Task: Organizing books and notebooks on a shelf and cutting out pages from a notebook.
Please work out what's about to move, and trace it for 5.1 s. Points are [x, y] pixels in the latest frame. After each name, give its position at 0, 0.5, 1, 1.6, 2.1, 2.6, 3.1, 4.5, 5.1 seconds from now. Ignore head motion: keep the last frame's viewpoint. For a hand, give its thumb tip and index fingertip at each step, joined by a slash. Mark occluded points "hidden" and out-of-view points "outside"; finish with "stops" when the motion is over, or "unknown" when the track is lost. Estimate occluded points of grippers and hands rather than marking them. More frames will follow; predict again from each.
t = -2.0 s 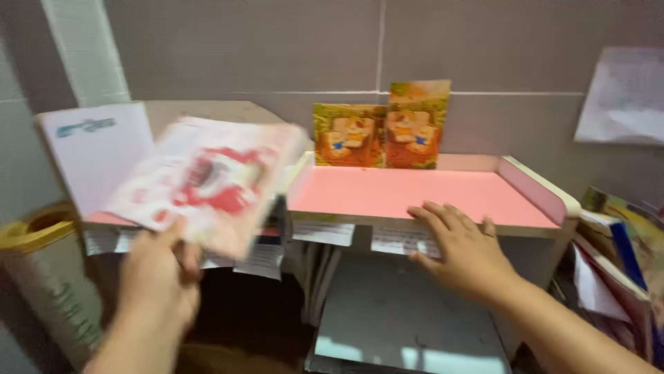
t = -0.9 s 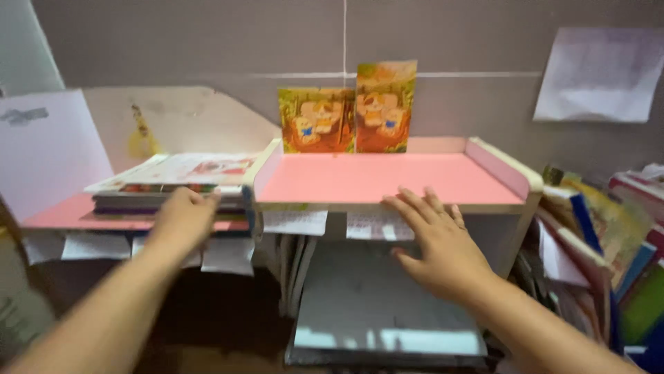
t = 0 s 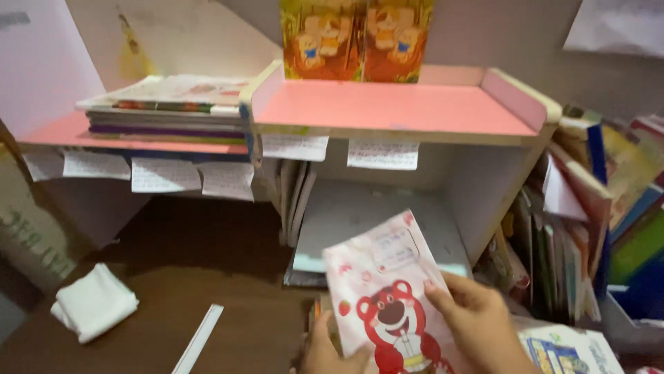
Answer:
pink bear notebook: [394, 310] [243, 42] [193, 71] [194, 73] [194, 73] [194, 73] hidden hidden hidden
cream teddy bear notebook: hidden [368, 282] [368, 282] [368, 282] [384, 350] [391, 213] [143, 71] hidden [181, 63]
yellow cartoon girl notebook: hidden hidden hidden hidden hidden [370, 335] hidden [378, 352] [373, 208]
left hand: [365, 352]/[332, 315] [195, 107]/[195, 102] [159, 94]/[155, 95] [232, 133]/[230, 143] [369, 372]/[332, 320] [324, 250]/[331, 239] [150, 100]/[136, 111] [355, 366]/[329, 320] [296, 225]/[301, 212]
right hand: [432, 292]/[428, 278] [385, 91]/[377, 85] [390, 112]/[380, 109] [394, 182]/[384, 152] [426, 360]/[436, 357] [443, 184]/[423, 186] [414, 167]/[413, 118] [415, 350]/[434, 373] [455, 156]/[429, 156]

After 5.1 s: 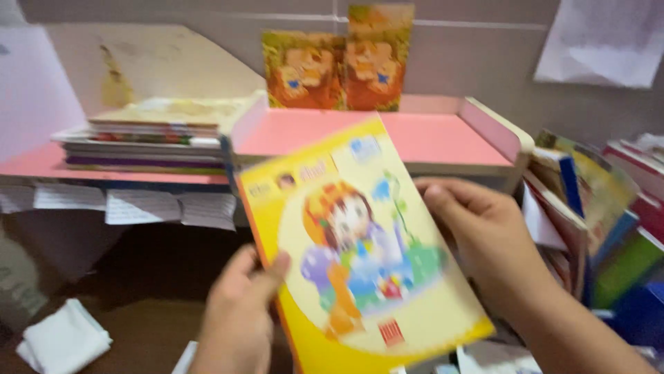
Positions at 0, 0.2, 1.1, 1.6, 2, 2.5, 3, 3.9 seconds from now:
yellow cartoon girl notebook: [358, 249] [230, 114] [174, 106] [173, 98] [173, 98] [173, 98] hidden hidden
white ABC cat notebook: hidden hidden hidden [346, 342] [385, 344] [260, 96] [179, 103] [181, 97]
left hand: [283, 264]/[289, 249] [168, 147]/[189, 142] [151, 115]/[164, 129] unknown
right hand: [435, 197]/[411, 195] [385, 184]/[388, 144] [378, 189]/[384, 145] unknown

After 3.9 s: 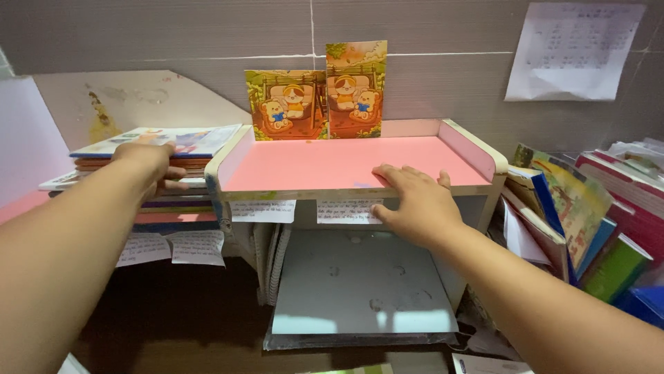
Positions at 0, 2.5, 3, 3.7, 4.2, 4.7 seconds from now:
green panda notebook: [353, 370] hidden outside [131, 155] [147, 142] [159, 138]

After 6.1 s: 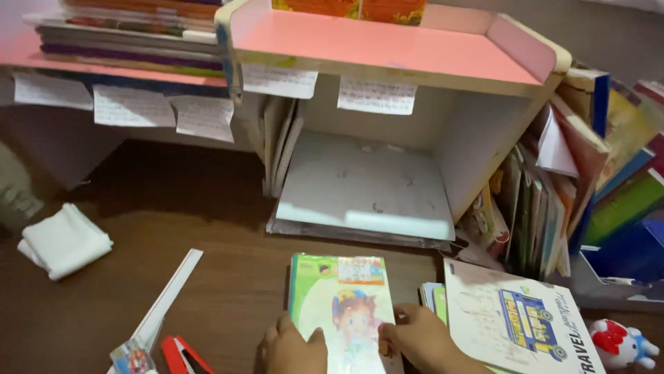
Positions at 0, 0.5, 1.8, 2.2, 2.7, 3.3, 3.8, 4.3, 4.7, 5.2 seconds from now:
green cartoon girl notebook: [343, 317] [357, 315] outside outside outside outside hidden hidden hidden hidden
bunch of pink bear notebooks: hidden hidden hidden hidden hidden hidden [338, 304] [345, 348] [335, 266] [312, 264]
left hand: [317, 337]/[286, 319] [324, 347]/[303, 330] outside/[141, 1] outside/[147, 13] outside/[144, 18] outside/[148, 39] [279, 268]/[260, 247] [306, 317]/[307, 330] [299, 295]/[287, 280] [276, 300]/[255, 275]
right hand: [387, 333]/[383, 332] [404, 305]/[397, 299] [355, 50]/[360, 50] [353, 47]/[357, 48] [353, 46]/[358, 49] [350, 42]/[355, 44] [359, 277]/[361, 236] [387, 318]/[382, 327] [379, 246]/[369, 219] [360, 245]/[358, 214]

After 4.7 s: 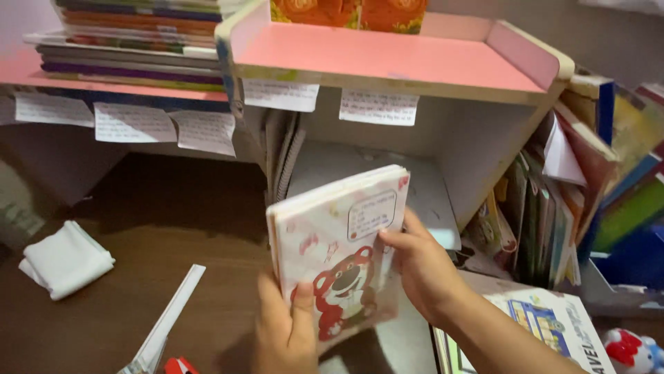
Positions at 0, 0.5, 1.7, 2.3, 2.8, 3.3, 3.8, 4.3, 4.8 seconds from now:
bunch of pink bear notebooks: [340, 260] [315, 257] outside outside outside outside outside hidden hidden
left hand: [303, 291]/[289, 274] [279, 294]/[255, 268] outside outside outside outside [177, 121]/[131, 93] unknown
right hand: [387, 238]/[375, 209] [367, 237]/[362, 203] [360, 28]/[358, 24] [362, 30]/[362, 18] [360, 31]/[359, 27] [362, 34]/[361, 32] [351, 68]/[361, 26] unknown

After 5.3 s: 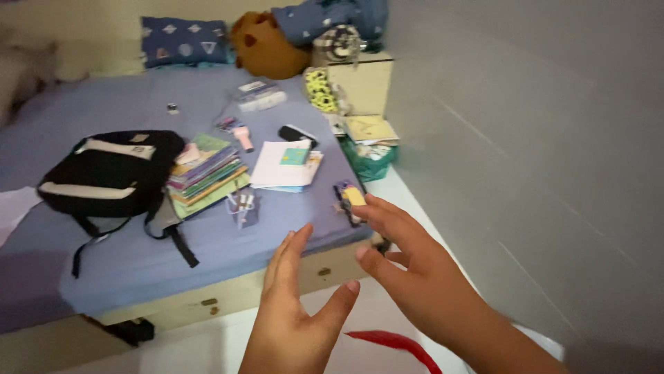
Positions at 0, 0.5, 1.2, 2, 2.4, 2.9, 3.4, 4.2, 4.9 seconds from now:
pale pink notebook with small teal spiral notebook: [282, 164] [282, 164] [282, 164] [282, 164] [282, 164] [282, 164] [282, 164] [247, 173] [227, 169]
Futurebook cartoon notebook: [314, 163] [314, 163] [314, 163] [314, 163] [314, 163] [314, 163] [314, 163] [287, 191] [312, 224]
left hand: [350, 291]/[311, 234] [243, 277]/[199, 263] [156, 291]/[152, 294] [184, 339]/[194, 336] [172, 353]/[187, 352] outside [280, 321]/[292, 321] [296, 249]/[290, 248] [276, 246]/[277, 238]
right hand: [363, 255]/[352, 217] [232, 250]/[215, 234] [172, 249]/[166, 248] [159, 262]/[172, 266] [154, 275]/[176, 273] outside outside [357, 254]/[352, 261] [377, 282]/[386, 295]

